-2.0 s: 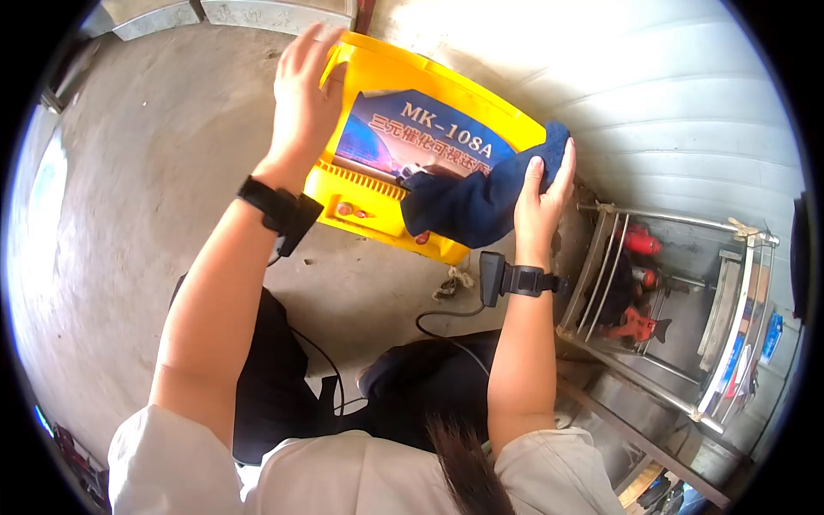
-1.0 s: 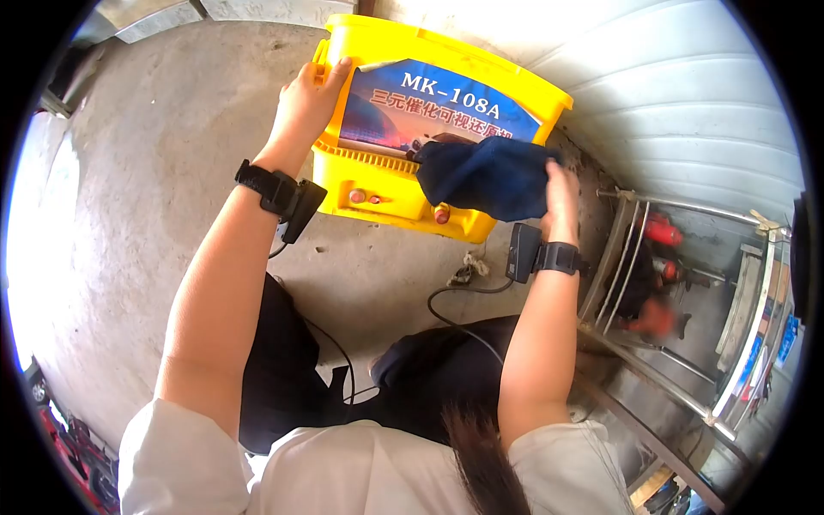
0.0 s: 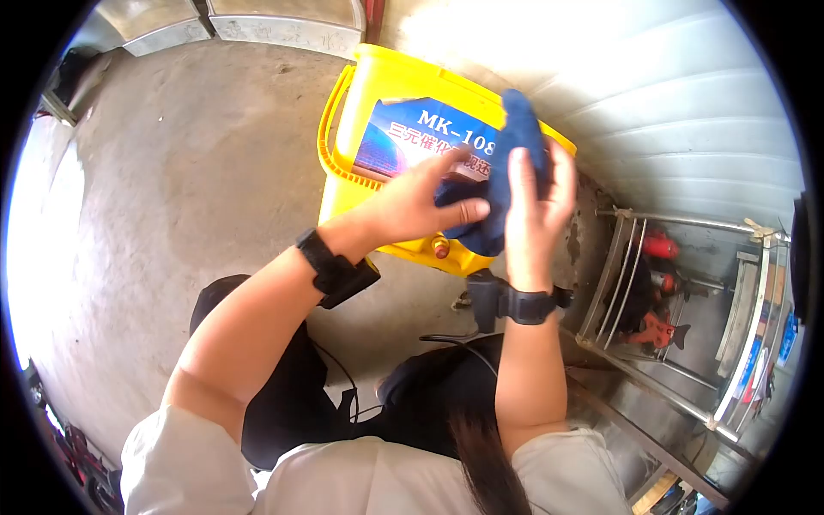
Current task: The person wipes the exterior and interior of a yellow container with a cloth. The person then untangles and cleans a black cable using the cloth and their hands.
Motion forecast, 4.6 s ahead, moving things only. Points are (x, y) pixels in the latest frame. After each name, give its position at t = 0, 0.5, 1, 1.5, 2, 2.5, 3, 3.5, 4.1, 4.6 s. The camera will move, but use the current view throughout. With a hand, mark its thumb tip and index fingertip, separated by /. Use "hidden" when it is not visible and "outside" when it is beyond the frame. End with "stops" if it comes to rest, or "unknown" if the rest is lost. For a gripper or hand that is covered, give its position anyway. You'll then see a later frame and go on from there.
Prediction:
dark blue cloth: (500, 187) (451, 144) (406, 122) (430, 128) (467, 146) (437, 137) (451, 149) (412, 138) (397, 125) (449, 146)
left hand: (479, 204)/(471, 172) (461, 193)/(469, 163) (375, 82)/(374, 65) (388, 100)/(400, 73) (438, 160)/(477, 141) (417, 146)/(440, 117) (425, 178)/(442, 143) (393, 167)/(384, 123) (392, 168)/(377, 123) (419, 175)/(439, 141)
right hand: (520, 150)/(534, 136) (466, 137)/(489, 98) (441, 148)/(435, 102) (483, 147)/(490, 111) (495, 154)/(507, 129) (455, 140)/(452, 102) (486, 148)/(501, 113) (437, 143)/(445, 102) (405, 122)/(390, 76) (466, 158)/(478, 108)

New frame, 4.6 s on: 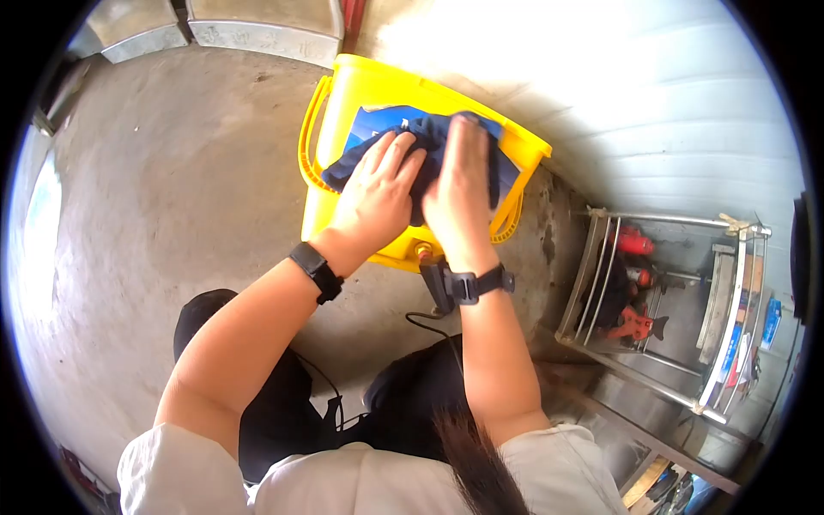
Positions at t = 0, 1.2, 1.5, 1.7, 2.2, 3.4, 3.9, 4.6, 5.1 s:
dark blue cloth: (430, 157) (478, 182) (464, 176) (494, 170) (543, 217) (433, 147) (454, 156) (523, 198) (461, 140)
left hand: (401, 186)/(420, 152) (443, 207)/(473, 190) (425, 163)/(438, 139) (455, 196)/(459, 177) (354, 189)/(375, 175) (335, 101)/(336, 73) (340, 95)/(341, 66) (347, 61)/(348, 31) (336, 75)/(352, 25)
right hand: (446, 168)/(458, 120) (507, 190)/(542, 176) (514, 187)/(529, 187) (563, 166)/(569, 158) (636, 206)/(648, 200) (382, 113)/(391, 96) (408, 123)/(420, 106) (601, 176)/(596, 170) (398, 49)/(416, 30)

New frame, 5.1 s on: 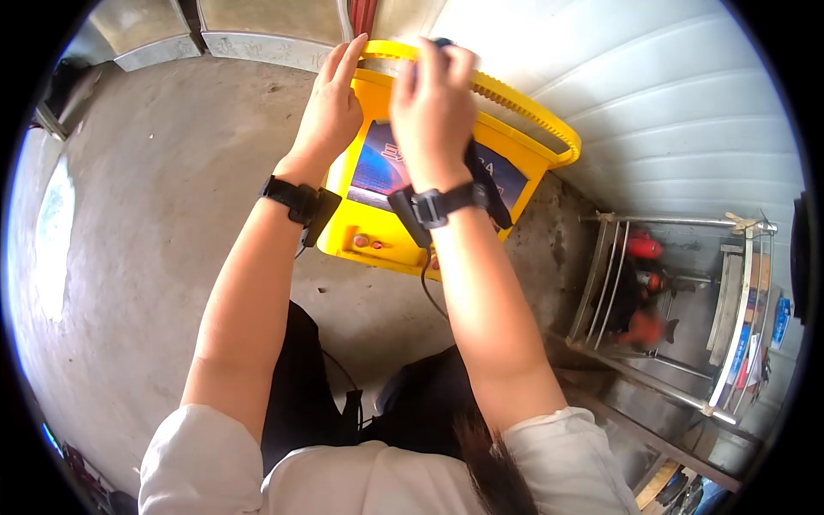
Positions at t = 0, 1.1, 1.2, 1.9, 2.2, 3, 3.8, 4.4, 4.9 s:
yellow plastic container: (435, 171) (418, 177) (418, 176) (423, 168) (420, 168) (422, 173) stops
dark blue cloth: (470, 148) (473, 161) (472, 168) (385, 168) (388, 177) (387, 138) (513, 195) (454, 183) (464, 191)
left hand: (350, 87)/(364, 39) (338, 96)/(341, 69) (343, 99)/(349, 86) (366, 141)/(349, 91) (366, 141)/(348, 89) (369, 139)/(348, 93) (363, 137)/(348, 93) stops
right hand: (408, 62)/(424, 44) (504, 88)/(519, 78) (514, 100)/(530, 88) (383, 104)/(390, 101) (396, 106)/(398, 101) (357, 64)/(367, 57) (549, 144)/(554, 144) (444, 119)/(449, 108) (459, 123)/(463, 112)

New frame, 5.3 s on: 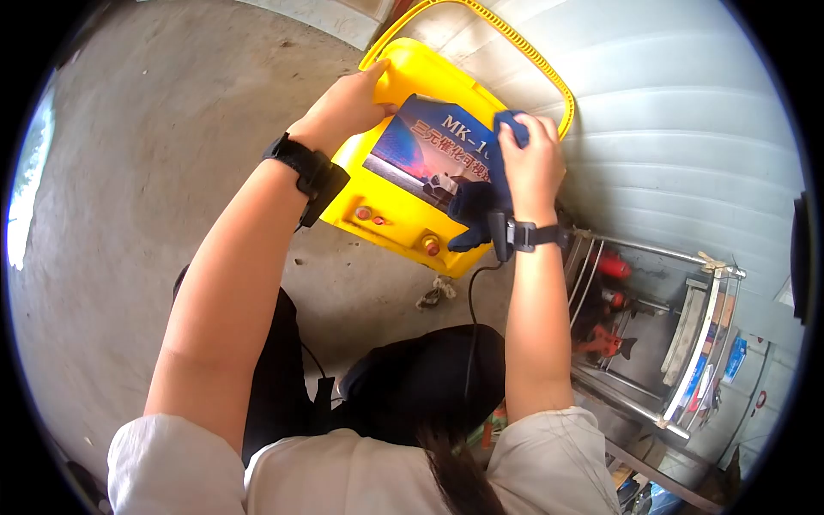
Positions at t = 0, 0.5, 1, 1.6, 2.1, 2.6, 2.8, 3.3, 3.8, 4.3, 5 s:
dark blue cloth: (489, 187) (406, 157) (354, 137) (366, 167) (387, 215) (488, 269) (455, 237) (470, 289) (474, 262) (469, 254) (426, 278)
right hand: (507, 125)/(519, 118) (407, 120)/(413, 109) (359, 163)/(355, 144) (375, 184)/(361, 167) (401, 223)/(388, 210) (478, 232)/(468, 225) (469, 247)/(454, 235) (464, 270)/(460, 257) (476, 261)/(478, 250) (475, 256)/(470, 245) (452, 270)/(449, 263)

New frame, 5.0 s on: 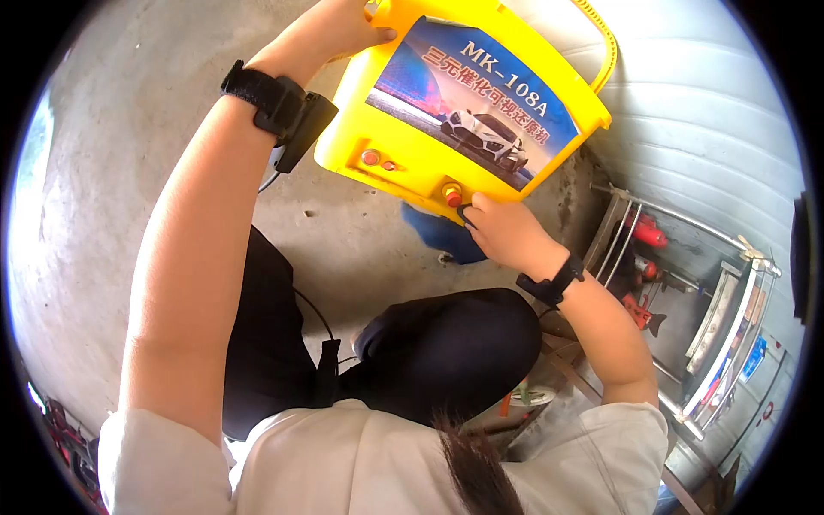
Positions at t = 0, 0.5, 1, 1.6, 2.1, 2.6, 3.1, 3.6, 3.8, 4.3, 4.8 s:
yellow plastic container: (461, 103) (455, 100) (454, 99) (455, 99) (454, 100) (456, 101) (468, 99) (469, 104) (470, 107) (476, 110) (532, 130)
dark blue cloth: (445, 233) (438, 234) (392, 205) (372, 200) (401, 212) (452, 234) (486, 213) (513, 201) (537, 198) (567, 170) (594, 203)
left hand: (390, 33)/outside (388, 31)/outside (384, 31)/outside (386, 32)/outside (386, 33)/outside (389, 32)/outside (388, 31)/outside (386, 33)/outside (386, 33)/outside (382, 36)/outside (496, 32)/outside
right hand: (476, 225)/(472, 217) (456, 228)/(450, 213) (410, 196)/(402, 187) (385, 181)/(384, 184) (430, 210)/(429, 209) (480, 237)/(472, 223) (504, 196)/(503, 181) (521, 160)/(530, 143) (565, 171)/(575, 164) (583, 148)/(585, 154) (635, 190)/(624, 185)

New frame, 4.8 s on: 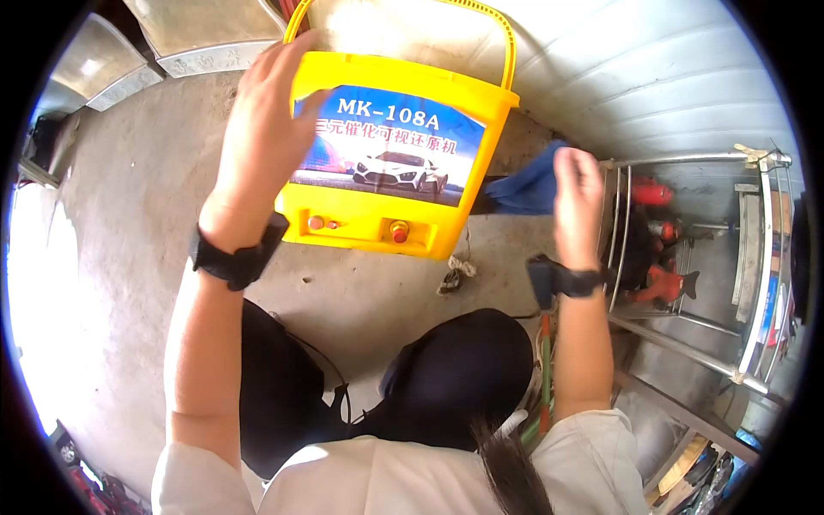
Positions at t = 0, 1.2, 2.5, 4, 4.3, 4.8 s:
yellow plastic container: (393, 152) (424, 193) (348, 166) (348, 175) stops
dark blue cloth: (528, 187) (575, 248) (402, 189) (449, 200) (400, 189) (378, 206)
left hand: (323, 92)/(322, 36) (313, 68)/(301, 66) (268, 83)/(282, 54) (288, 76)/(313, 51) (289, 74)/(315, 50) (302, 69)/(323, 46)
right hand: (565, 152)/(556, 153) (643, 201)/(627, 196) (375, 71)/(376, 46) (443, 80)/(443, 57) (364, 68)/(351, 51) (382, 100)/(368, 73)

